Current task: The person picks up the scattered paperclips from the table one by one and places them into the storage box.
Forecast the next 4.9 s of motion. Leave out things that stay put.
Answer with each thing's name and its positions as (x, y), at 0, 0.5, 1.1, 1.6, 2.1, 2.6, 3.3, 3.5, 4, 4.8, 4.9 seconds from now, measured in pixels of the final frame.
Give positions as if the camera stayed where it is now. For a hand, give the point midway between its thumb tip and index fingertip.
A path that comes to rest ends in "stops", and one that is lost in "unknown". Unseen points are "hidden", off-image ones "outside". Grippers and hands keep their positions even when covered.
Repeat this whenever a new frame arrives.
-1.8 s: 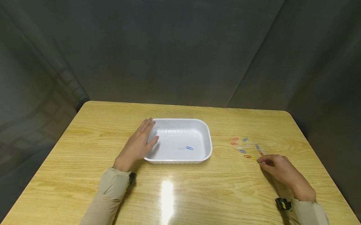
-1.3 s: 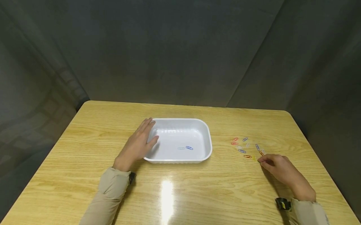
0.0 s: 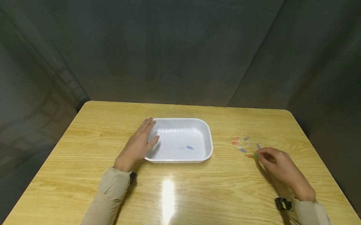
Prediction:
green paperclip: (256, 157) (241, 149) (225, 143) (216, 138) (202, 138) (191, 139) (182, 139) (182, 140) (183, 142) (184, 146) (184, 146)
right hand: (260, 156) (247, 151) (229, 146) (218, 141) (205, 141) (194, 141) (185, 141) stops

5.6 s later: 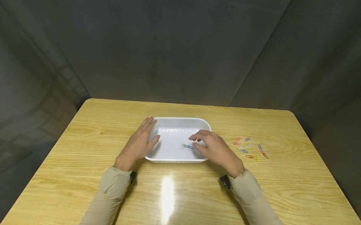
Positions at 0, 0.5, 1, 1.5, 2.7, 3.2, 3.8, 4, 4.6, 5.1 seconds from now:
right hand: (193, 143) (203, 144) (214, 144) (231, 146) (251, 156) (251, 159) (254, 161) (253, 162) stops

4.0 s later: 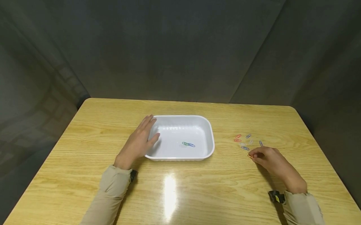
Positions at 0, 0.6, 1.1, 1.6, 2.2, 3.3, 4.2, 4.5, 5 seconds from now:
red paperclip: (251, 157) (250, 158) (248, 156) (245, 152) (232, 142) (210, 132) (194, 134) (192, 134) (189, 135)
right hand: (254, 159) (255, 159) (252, 159) (249, 155) (235, 143) (213, 134) (196, 135) (194, 136) (191, 136)

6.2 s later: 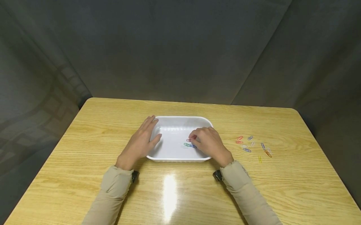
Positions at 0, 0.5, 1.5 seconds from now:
right hand: (193, 140) (193, 140) (208, 140)

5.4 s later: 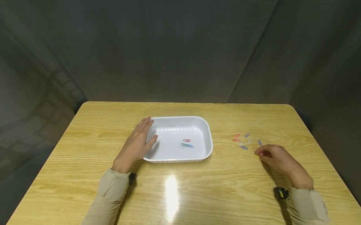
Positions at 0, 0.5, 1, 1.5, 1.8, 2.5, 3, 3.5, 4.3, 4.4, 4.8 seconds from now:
yellow paperclip: (257, 156) (257, 157) (255, 156) (254, 155) (253, 154) (243, 148) (234, 146) (224, 142) (204, 138) (201, 138) (194, 141)
right hand: (261, 158) (261, 159) (259, 159) (259, 160) (258, 160) (248, 153) (239, 150) (227, 146) (206, 141) (204, 141) (196, 143)

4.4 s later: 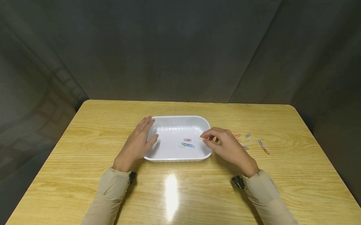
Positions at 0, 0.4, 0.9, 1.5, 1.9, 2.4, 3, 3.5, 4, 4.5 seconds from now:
yellow paperclip: (202, 138) (194, 140) (187, 143) (183, 146) (184, 147) stops
right hand: (205, 141) (197, 142) (190, 144) (186, 147) (187, 149) (187, 148) (188, 146) (193, 142) (206, 139) (220, 139)

